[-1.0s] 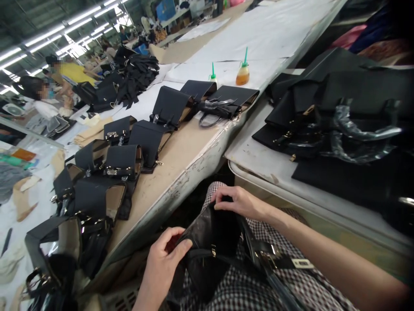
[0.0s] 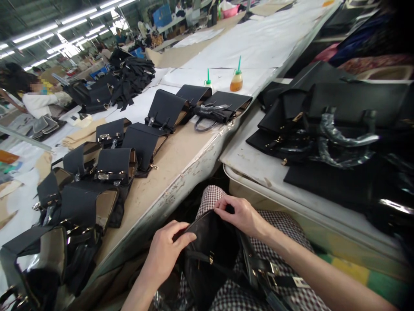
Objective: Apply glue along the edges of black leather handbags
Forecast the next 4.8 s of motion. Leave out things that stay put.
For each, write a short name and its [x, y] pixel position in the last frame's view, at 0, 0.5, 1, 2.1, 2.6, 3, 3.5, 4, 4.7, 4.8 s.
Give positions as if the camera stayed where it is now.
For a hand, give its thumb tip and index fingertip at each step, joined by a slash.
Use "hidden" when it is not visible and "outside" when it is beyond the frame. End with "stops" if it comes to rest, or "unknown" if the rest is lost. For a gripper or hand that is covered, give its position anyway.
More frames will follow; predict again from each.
black leather handbag: [217, 259] [218, 259] [221, 260] [217, 271] [224, 263] [226, 264] [254, 289] [259, 286] [252, 278] [253, 279]
left hand: [193, 232]/[194, 234] [196, 228]/[191, 233] [199, 231]/[195, 236] [188, 244]/[189, 236] [222, 225]/[222, 224] [235, 237]/[235, 227] [211, 253]/[224, 239] [237, 246]/[243, 245] [235, 230]/[226, 235] [235, 230]/[224, 236]
right hand: [218, 209]/[222, 214] [221, 216]/[227, 219] [222, 211]/[227, 216] [219, 216]/[222, 220] [228, 215]/[237, 208] [261, 274]/[271, 227] [319, 288]/[284, 258] [298, 268]/[273, 250] [287, 265]/[273, 252] [287, 266]/[274, 255]

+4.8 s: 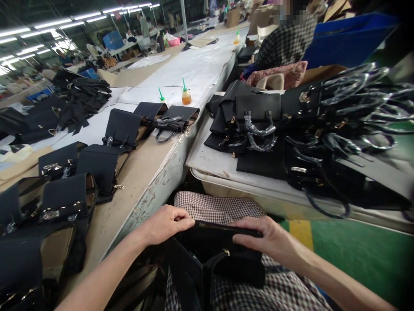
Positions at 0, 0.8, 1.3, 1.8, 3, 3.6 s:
black leather handbag: [213, 259] [211, 262] [209, 261] [210, 262] [206, 264] [205, 271]
left hand: [194, 222]/[188, 232] [196, 229]/[194, 239] [200, 234]/[196, 236] [204, 230]/[204, 233] [174, 230]/[172, 237] [172, 246]/[171, 234]
right hand: [234, 237]/[228, 233] [233, 229]/[230, 235] [230, 226]/[227, 235] [223, 238]/[220, 235] [222, 240]/[211, 237] [178, 233]/[181, 236]

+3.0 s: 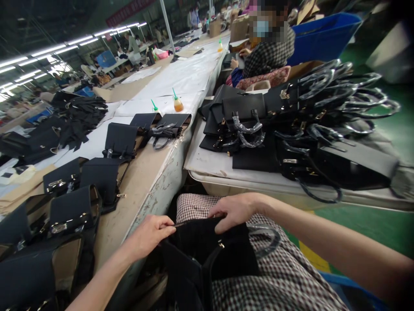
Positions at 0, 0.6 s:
left hand: [176, 229]/[174, 236] [174, 244]/[174, 234]
right hand: [219, 232]/[211, 231] [180, 232]/[183, 235]

